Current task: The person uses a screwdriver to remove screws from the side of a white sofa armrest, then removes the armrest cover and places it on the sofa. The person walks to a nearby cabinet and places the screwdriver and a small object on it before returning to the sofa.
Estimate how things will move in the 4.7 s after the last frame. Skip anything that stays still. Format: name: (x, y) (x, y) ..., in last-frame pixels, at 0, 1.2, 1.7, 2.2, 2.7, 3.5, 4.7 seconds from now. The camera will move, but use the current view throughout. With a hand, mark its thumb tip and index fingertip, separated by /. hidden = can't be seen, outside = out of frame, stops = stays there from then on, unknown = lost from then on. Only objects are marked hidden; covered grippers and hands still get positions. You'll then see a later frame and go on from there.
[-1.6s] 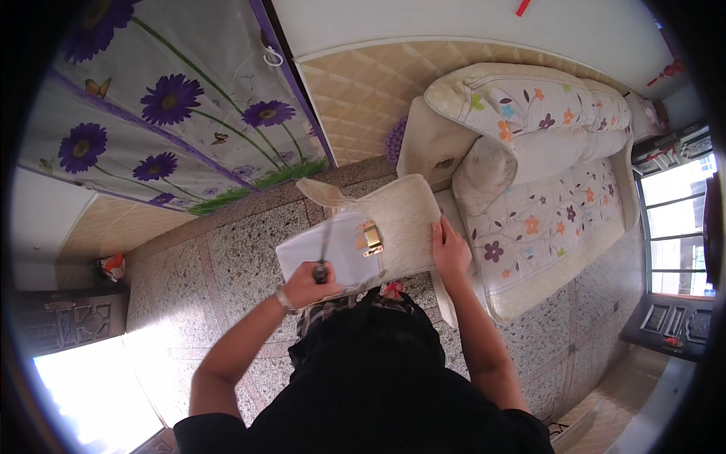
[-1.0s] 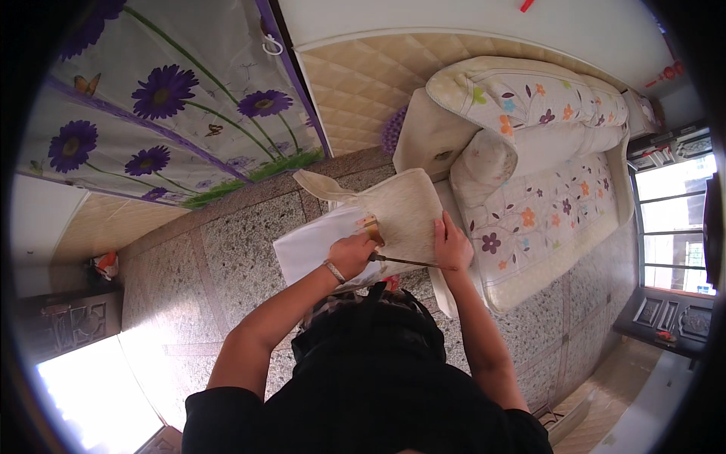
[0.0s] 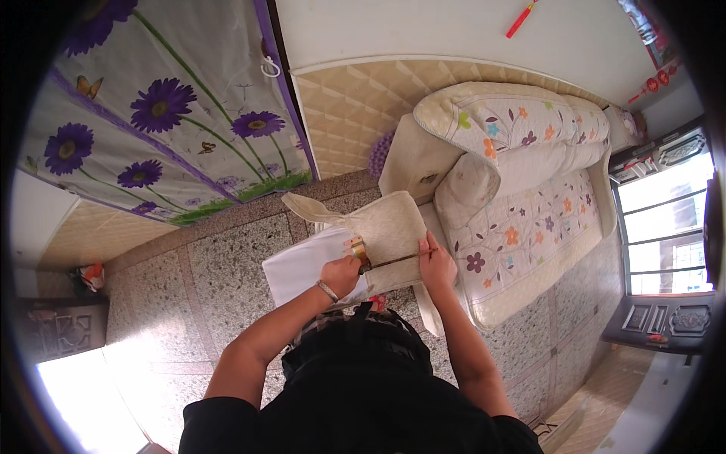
red-handled screwdriver: (375, 267) (440, 239) (316, 246) (312, 251) (277, 277) (302, 305) (357, 301)
brass metal bracket: (358, 250) (358, 250) (358, 250) (336, 242) (304, 274) (323, 302) (375, 318)
white sofa armrest: (343, 252) (336, 256) (336, 256) (344, 253) (376, 254) (417, 250) (431, 225)
beige fabric armrest cover: (392, 232) (380, 230) (380, 230) (389, 233) (431, 231) (477, 222) (495, 227)
left hand: (358, 274)/(357, 266) (433, 257)/(423, 253) (332, 256)/(326, 257) (322, 244)/(322, 247) (292, 278)/(291, 278) (315, 304)/(317, 306) (368, 310)/(365, 307)
right hand: (422, 241)/(429, 233) (438, 237)/(429, 246) (440, 237)/(439, 251) (425, 245)/(433, 237) (461, 236)/(464, 230) (500, 224)/(498, 228) (421, 334)/(418, 341)

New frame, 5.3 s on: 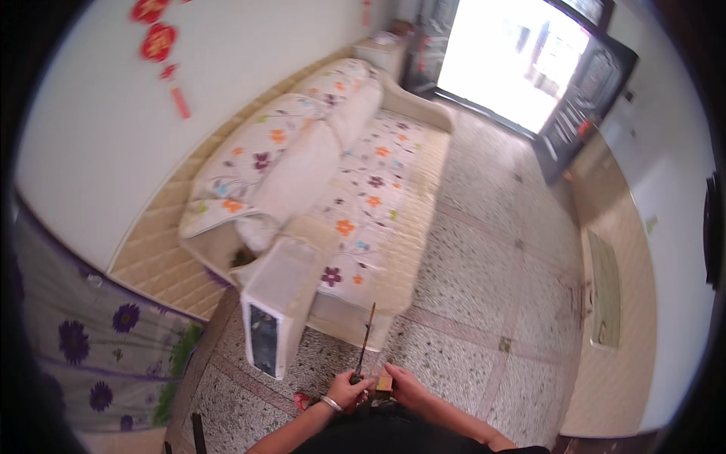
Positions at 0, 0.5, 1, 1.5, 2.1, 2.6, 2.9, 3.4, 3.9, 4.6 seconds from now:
red-handled screwdriver: (361, 360) (439, 303) (461, 200) (476, 145) (457, 107) (457, 77) (453, 76) (425, 60) (379, 46) (375, 48)
brass metal bracket: (385, 384) (479, 341) (520, 256) (536, 189) (509, 122) (503, 101) (497, 88) (481, 78) (447, 63) (431, 56)
left hand: (371, 380)/(366, 378) (438, 317)/(435, 320) (463, 215)/(458, 219) (478, 157)/(475, 160) (460, 114)/(458, 116) (460, 83)/(458, 85) (455, 81)/(453, 83) (429, 65)/(422, 65) (383, 53)/(377, 50) (381, 56)/(374, 52)
right hand: (388, 363)/(374, 370) (486, 324)/(479, 325) (522, 248)/(519, 250) (537, 185)/(535, 184) (509, 117)/(507, 117) (503, 98)/(502, 97) (497, 84)/(496, 84) (480, 76)/(480, 75) (445, 60)/(445, 61) (430, 54)/(429, 55)

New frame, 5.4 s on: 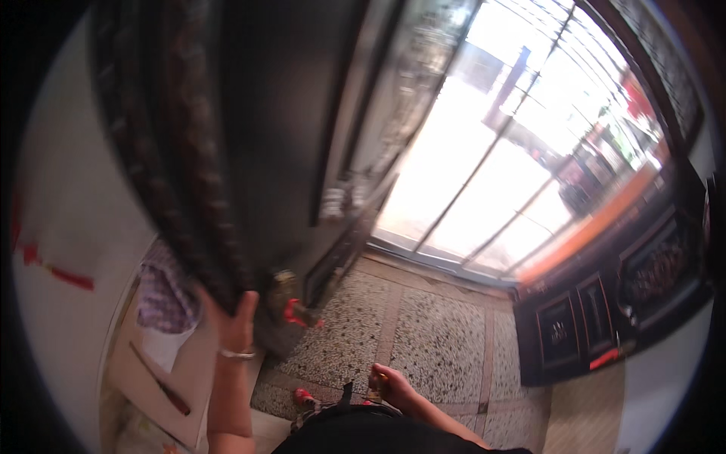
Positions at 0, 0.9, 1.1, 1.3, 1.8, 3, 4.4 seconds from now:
brass metal bracket: (378, 385) (455, 390) (461, 392) (463, 395) (421, 379) (263, 180) hidden
dark ornate door leaf: (284, 159) (455, 174) (502, 178) (503, 190) (483, 194) stops
left hand: (247, 294)/(211, 268) (474, 363)/(448, 337) (510, 353)/(501, 336) (536, 344)/(532, 326) (408, 331)/(400, 304) (245, 351)/(202, 358) (247, 329)/(211, 340)
right hand: (378, 365)/(375, 375) (455, 376)/(454, 380) (462, 380)/(461, 384) (462, 387)/(460, 390) (416, 366)/(415, 372) (256, 166)/(254, 173) (248, 145)/(249, 145)

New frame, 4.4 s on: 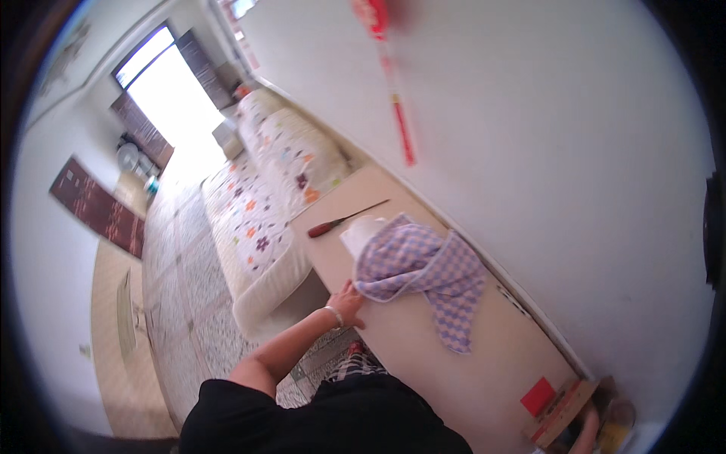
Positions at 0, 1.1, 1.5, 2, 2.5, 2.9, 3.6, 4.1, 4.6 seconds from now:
left hand: (359, 328)/(365, 290) (243, 347)/(244, 341) (217, 366)/(216, 362) (192, 377)/(194, 377) (163, 337)/(164, 335) (155, 308)/(156, 307) (142, 246)/(142, 245) (152, 215)/(154, 215) (159, 183)/(161, 182)
right hand: (581, 388)/(584, 387) (315, 295)/(321, 287) (233, 286)/(236, 280) (192, 313)/(197, 309) (175, 305)/(180, 303) (158, 265)/(163, 263) (152, 221)/(155, 221) (162, 188)/(166, 188) (177, 167)/(181, 167)

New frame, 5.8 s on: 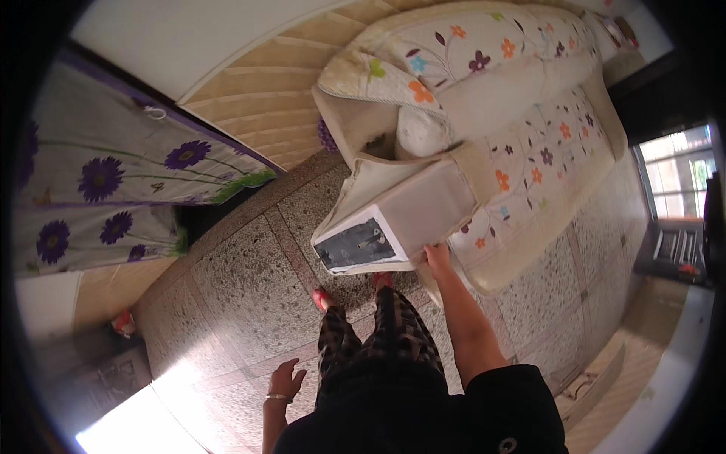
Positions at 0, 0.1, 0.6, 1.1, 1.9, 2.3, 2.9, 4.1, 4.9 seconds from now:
white sofa armrest: (399, 216) (399, 216) (393, 221) (365, 232) (340, 232) (339, 237) (338, 240) (323, 250) (331, 236)
beige fabric armrest cover: (474, 176) (481, 179) (461, 185) (426, 200) (395, 202) (389, 211) (389, 212) (389, 218) (410, 201)
left hand: (306, 371)/(298, 359) (296, 363)/(289, 350) (296, 288)/(296, 264) (319, 252)/(315, 228) (267, 250)/(267, 233) (274, 257)/(274, 239) (275, 259)/(275, 241) (271, 264)/(272, 247) (278, 245)/(280, 228)
right hand: (427, 245)/(428, 246) (426, 247)/(426, 247) (379, 265)/(391, 262) (330, 292)/(348, 283) (414, 282)/(420, 279) (364, 272)/(377, 271) (367, 271)/(376, 267) (374, 268)/(380, 268) (391, 267)/(387, 263)

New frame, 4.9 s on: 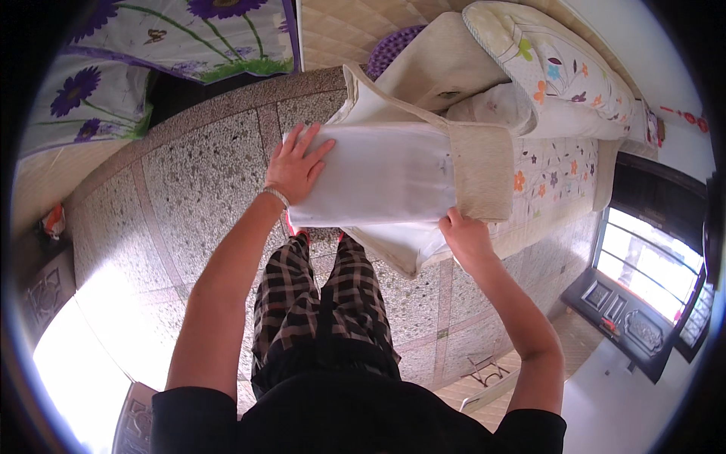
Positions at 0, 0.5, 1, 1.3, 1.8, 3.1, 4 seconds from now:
white sofa armrest: (391, 174) (400, 177) (390, 198) (390, 202) (394, 209) (392, 221) (375, 232)
beige fabric armrest cover: (481, 173) (482, 172) (474, 203) (474, 205) (474, 218) (472, 230) (460, 249)
left hand: (319, 163)/(331, 142) (316, 169)/(326, 149) (317, 192)/(328, 171) (318, 196)/(328, 177) (324, 205)/(334, 187) (315, 223)/(325, 205) (311, 246)/(322, 233)
right hand: (453, 232)/(451, 228) (450, 236)/(450, 230) (432, 167)/(424, 142) (438, 163)/(423, 133) (431, 161)/(436, 151) (453, 194)/(444, 191) (459, 218)/(457, 214)

